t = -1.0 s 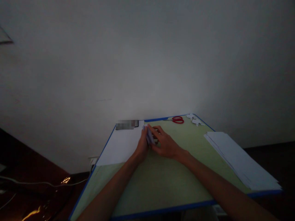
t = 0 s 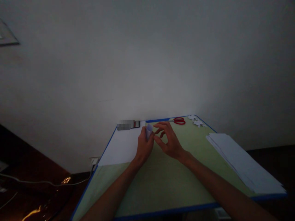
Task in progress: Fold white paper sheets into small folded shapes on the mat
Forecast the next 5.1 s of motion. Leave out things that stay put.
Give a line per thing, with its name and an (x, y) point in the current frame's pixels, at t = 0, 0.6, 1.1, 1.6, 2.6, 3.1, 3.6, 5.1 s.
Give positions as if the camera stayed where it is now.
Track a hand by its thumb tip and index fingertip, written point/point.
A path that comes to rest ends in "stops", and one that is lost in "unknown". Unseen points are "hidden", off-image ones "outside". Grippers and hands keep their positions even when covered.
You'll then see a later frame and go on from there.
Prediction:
small folded white paper: (149, 131) (153, 134) (153, 133) (150, 133) (153, 133) (154, 127) (156, 129) (156, 129)
right hand: (156, 137)/(153, 128) (157, 136)/(156, 137) (156, 134)/(154, 136) (157, 132)/(155, 125) (156, 131)/(156, 124) (160, 130)/(157, 123) (161, 131)/(156, 126) (161, 130)/(157, 128)

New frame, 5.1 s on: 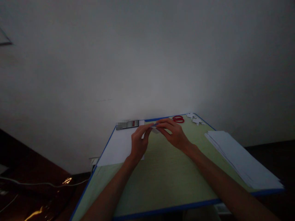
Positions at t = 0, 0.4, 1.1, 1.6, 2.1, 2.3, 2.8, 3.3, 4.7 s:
small folded white paper: (154, 128) (154, 127) (154, 129) (154, 129) (155, 131) (157, 133) (156, 136) (157, 135) (156, 124)
left hand: (151, 129)/(154, 125) (150, 128)/(152, 125) (149, 129)/(153, 128) (149, 129)/(152, 127) (150, 129)/(152, 128) (152, 130)/(154, 130) (154, 131)/(154, 133) (154, 130)/(155, 134) (153, 129)/(152, 125)
right hand: (159, 129)/(155, 127) (159, 133)/(156, 122) (158, 131)/(156, 128) (158, 130)/(157, 129) (159, 128)/(157, 124) (159, 128)/(157, 125) (159, 129)/(157, 128) (159, 127)/(161, 128) (160, 126)/(162, 120)

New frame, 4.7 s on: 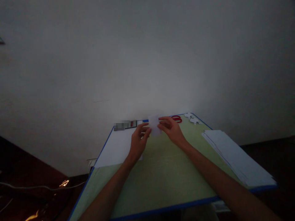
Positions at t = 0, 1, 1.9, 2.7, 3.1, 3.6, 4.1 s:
small folded white paper: (154, 125) (152, 127) (152, 127) (154, 129) (153, 133) (155, 136) (154, 137)
left hand: (151, 129)/(150, 125) (150, 130)/(151, 126) (150, 130)/(152, 128) (151, 130)/(153, 129) (151, 131)/(153, 132) (151, 131)/(152, 131) (149, 130)/(150, 132)
right hand: (158, 126)/(159, 120) (155, 130)/(157, 125) (155, 130)/(157, 121) (154, 131)/(153, 126) (155, 131)/(155, 130) (155, 131)/(155, 131) (153, 131)/(155, 134)

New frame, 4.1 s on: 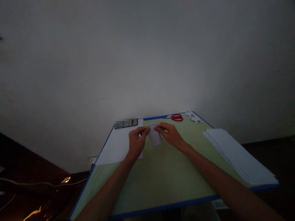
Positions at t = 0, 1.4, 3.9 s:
small folded white paper: (154, 135) (156, 136) (150, 128)
left hand: (149, 128)/(150, 130) (149, 127)/(149, 131) (143, 125)/(144, 128)
right hand: (154, 129)/(155, 132) (157, 131)/(158, 134) (170, 182)/(169, 169)

